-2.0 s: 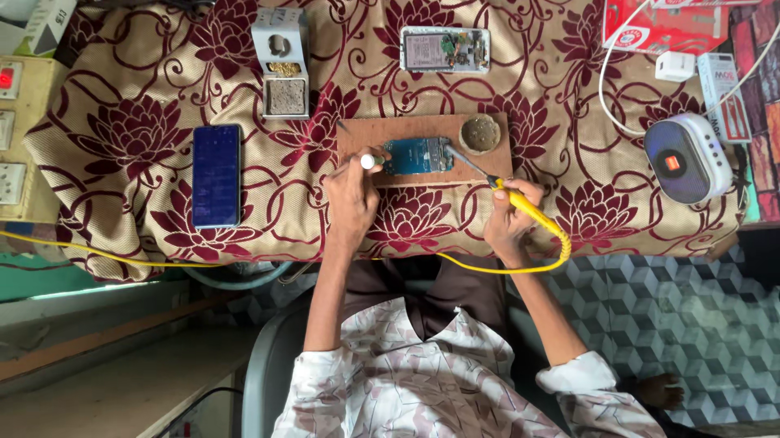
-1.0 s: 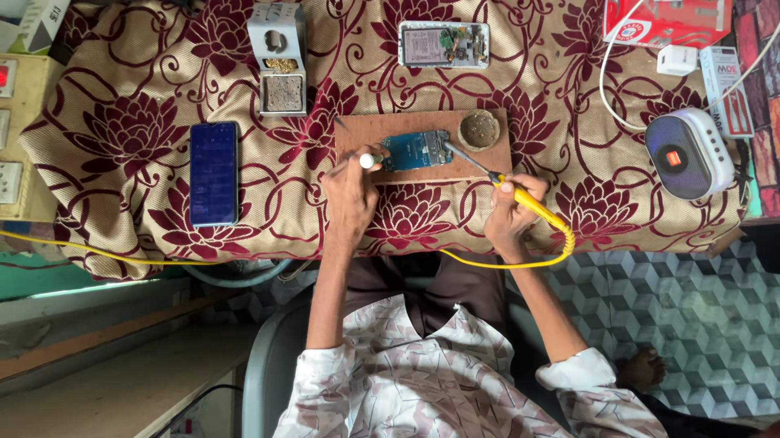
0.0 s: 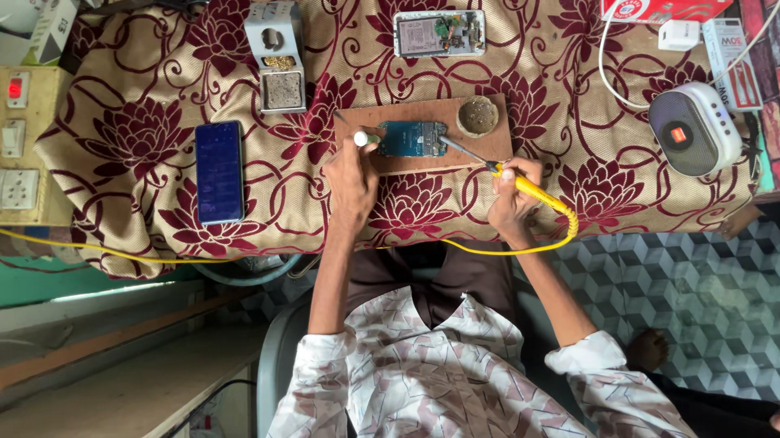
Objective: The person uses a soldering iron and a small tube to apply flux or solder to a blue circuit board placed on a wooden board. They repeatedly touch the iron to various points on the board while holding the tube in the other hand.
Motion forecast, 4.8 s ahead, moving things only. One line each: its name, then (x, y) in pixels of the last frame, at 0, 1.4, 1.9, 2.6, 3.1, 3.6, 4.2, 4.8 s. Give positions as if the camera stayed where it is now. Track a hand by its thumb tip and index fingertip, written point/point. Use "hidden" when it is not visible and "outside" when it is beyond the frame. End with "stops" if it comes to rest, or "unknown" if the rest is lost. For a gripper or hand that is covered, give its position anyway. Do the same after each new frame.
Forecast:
yellow soldering iron: (518, 181) (528, 176) (531, 175) (538, 177) (527, 174) (527, 173) (530, 167) (532, 167)
small green tube with white cap: (367, 139) (368, 153) (361, 152) (377, 161) stops
left hand: (357, 155)/(363, 144) (358, 165)/(369, 152) (357, 162)/(361, 146) (365, 164)/(377, 149) stops
right hand: (506, 173)/(508, 168) (520, 165)/(518, 165) (521, 168)/(522, 163) (530, 167)/(523, 163) (516, 172)/(519, 160) (517, 166)/(516, 159) (523, 160)/(518, 154) (525, 159)/(519, 155)

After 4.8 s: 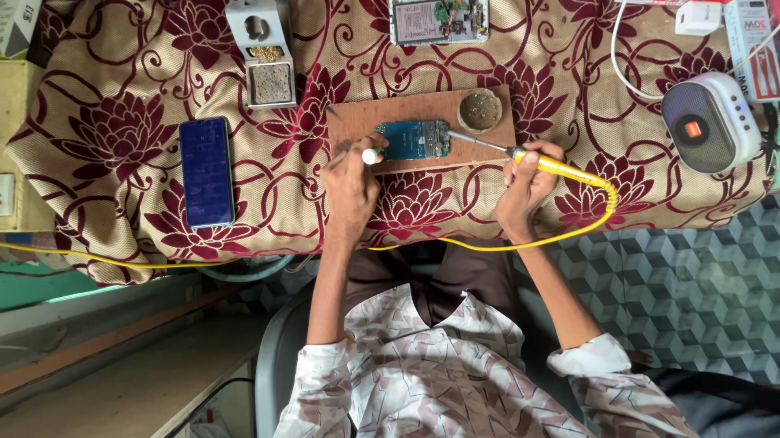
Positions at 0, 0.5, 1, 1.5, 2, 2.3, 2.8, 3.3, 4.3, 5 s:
yellow soldering iron: (540, 162) (537, 163) (560, 156) (551, 150) (561, 151) (545, 155) (544, 153) (544, 157) (541, 157) (552, 131)
right hand: (533, 154)/(526, 149) (529, 154)/(521, 149) (551, 149)/(550, 142) (544, 141)/(544, 136) (558, 145)/(548, 138) (539, 146)/(529, 143) (535, 144)/(527, 140) (535, 147)/(527, 143) (531, 147)/(526, 146) (548, 122)/(537, 122)

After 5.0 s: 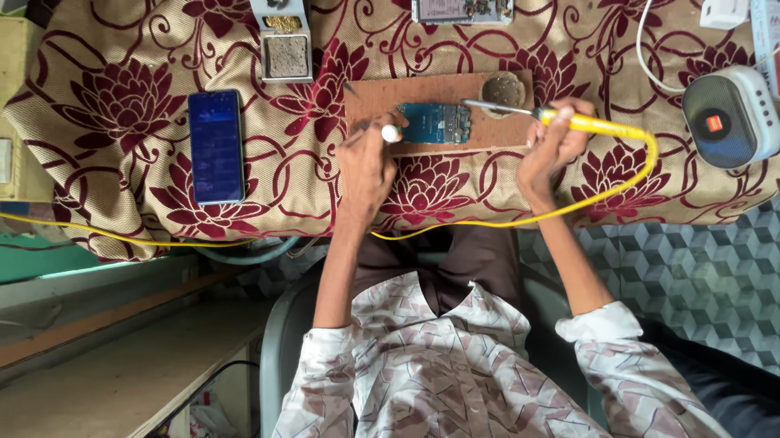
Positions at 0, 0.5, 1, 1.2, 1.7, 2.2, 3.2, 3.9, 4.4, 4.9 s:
yellow soldering iron: (572, 120) (569, 127) (556, 135) (548, 143) (561, 142) (551, 143) (562, 141) (546, 142) (516, 106) (560, 151)
small green tube with white cap: (392, 133) (396, 134) (394, 130) (395, 128) (392, 132) (395, 132) (398, 131) (380, 126) (395, 158) (389, 153)
blue circuit board: (434, 124) (434, 124) (434, 124) (434, 124) (434, 124) (434, 124) (434, 124) (432, 118) (415, 114) (429, 107)
left hand: (380, 140)/(394, 118) (381, 140)/(394, 120) (378, 141)/(393, 122) (377, 136)/(393, 121) (376, 137)/(390, 124) (382, 137)/(392, 123) (377, 137)/(391, 117) (370, 137)/(379, 122) (391, 159)/(399, 150) (387, 170)/(390, 150)
right hand: (569, 110)/(556, 110) (564, 116)/(553, 117) (548, 124)/(542, 122) (540, 130)/(536, 126) (554, 129)/(548, 130) (545, 132)/(541, 129) (558, 126)/(554, 125) (537, 127)/(534, 133) (503, 94)/(501, 94) (556, 139)/(547, 142)

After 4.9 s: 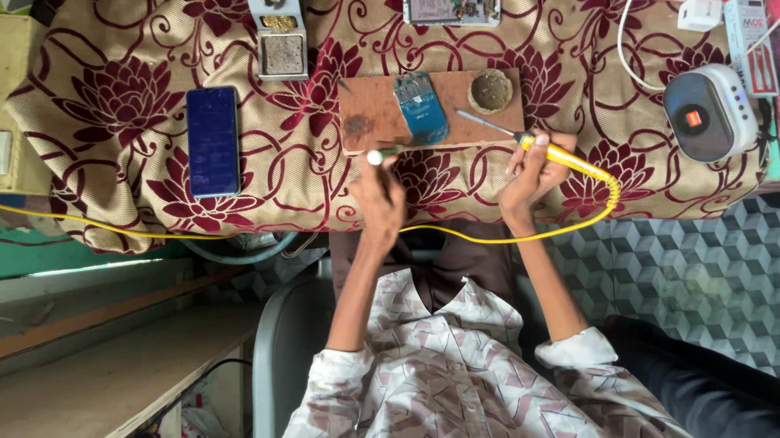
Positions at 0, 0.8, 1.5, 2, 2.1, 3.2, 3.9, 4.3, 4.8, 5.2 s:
yellow soldering iron: (548, 150) (559, 159) (567, 155) (545, 154) (548, 156) (544, 158) (543, 157) (536, 156) stops
small green tube with white cap: (383, 155) (387, 77) (368, 117) (347, 122) (347, 128) (360, 140) (355, 139) stops
blue circuit board: (420, 108) (441, 116) (431, 116) (419, 122) stops
left hand: (381, 171)/(383, 152) (376, 106)/(382, 88) (361, 132)/(364, 111) (348, 135)/(350, 121) (347, 138)/(348, 122) (354, 149)/(356, 124) stops
right hand: (544, 137)/(536, 141) (556, 144)/(547, 150) (563, 142)/(554, 147) (535, 143)/(533, 140) (542, 143)/(537, 141) (537, 145)/(533, 147) (537, 147)/(532, 145) (528, 147)/(526, 142) (520, 148)/(520, 141) (520, 145)/(520, 139)

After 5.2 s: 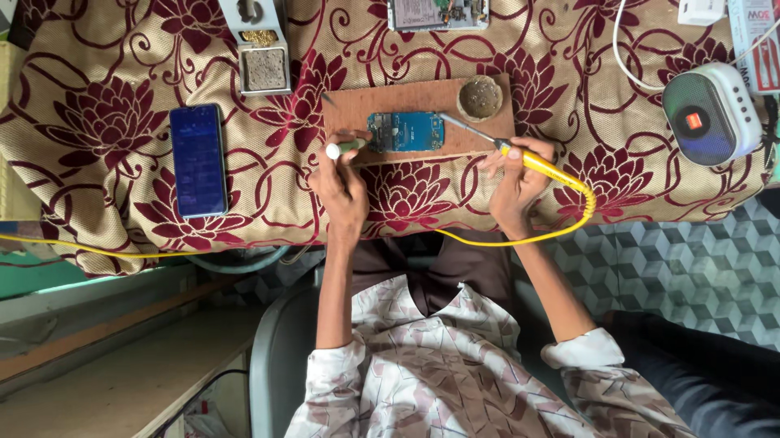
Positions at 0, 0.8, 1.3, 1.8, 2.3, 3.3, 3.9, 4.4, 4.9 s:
yellow soldering iron: (525, 158) (524, 159) (522, 160) (547, 166) (543, 162) (542, 167) (542, 165) (545, 166) (550, 162)
right hand: (513, 149)/(514, 142) (511, 154)/(512, 145) (510, 154)/(512, 146) (544, 154)/(534, 153) (536, 153)/(526, 152) (536, 153)/(528, 156) (535, 153)/(531, 156) (539, 156)/(533, 156) (546, 153)/(538, 155)

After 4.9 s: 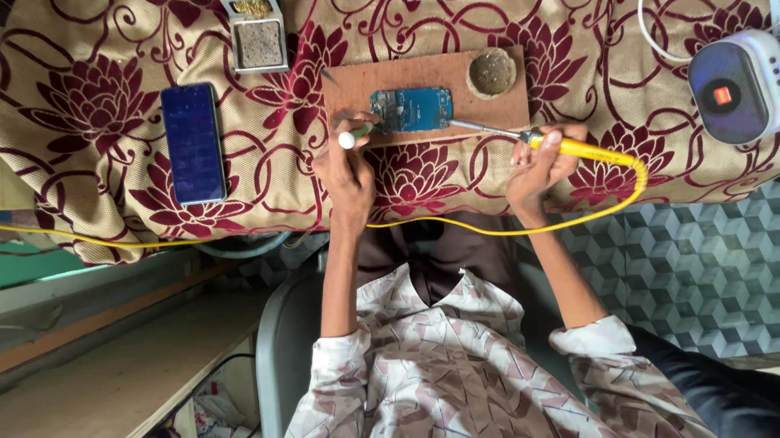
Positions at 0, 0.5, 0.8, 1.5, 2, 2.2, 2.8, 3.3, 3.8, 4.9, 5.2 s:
small green tube with white cap: (355, 135) (351, 137) (352, 130) (344, 120) (335, 119) (337, 119) stops
left hand: (350, 142)/(353, 116) (347, 145)/(348, 120) (347, 139)/(352, 114) (343, 136)/(348, 113) (335, 124)/(343, 118) (336, 120)/(347, 116) (340, 123)/(349, 114) stops

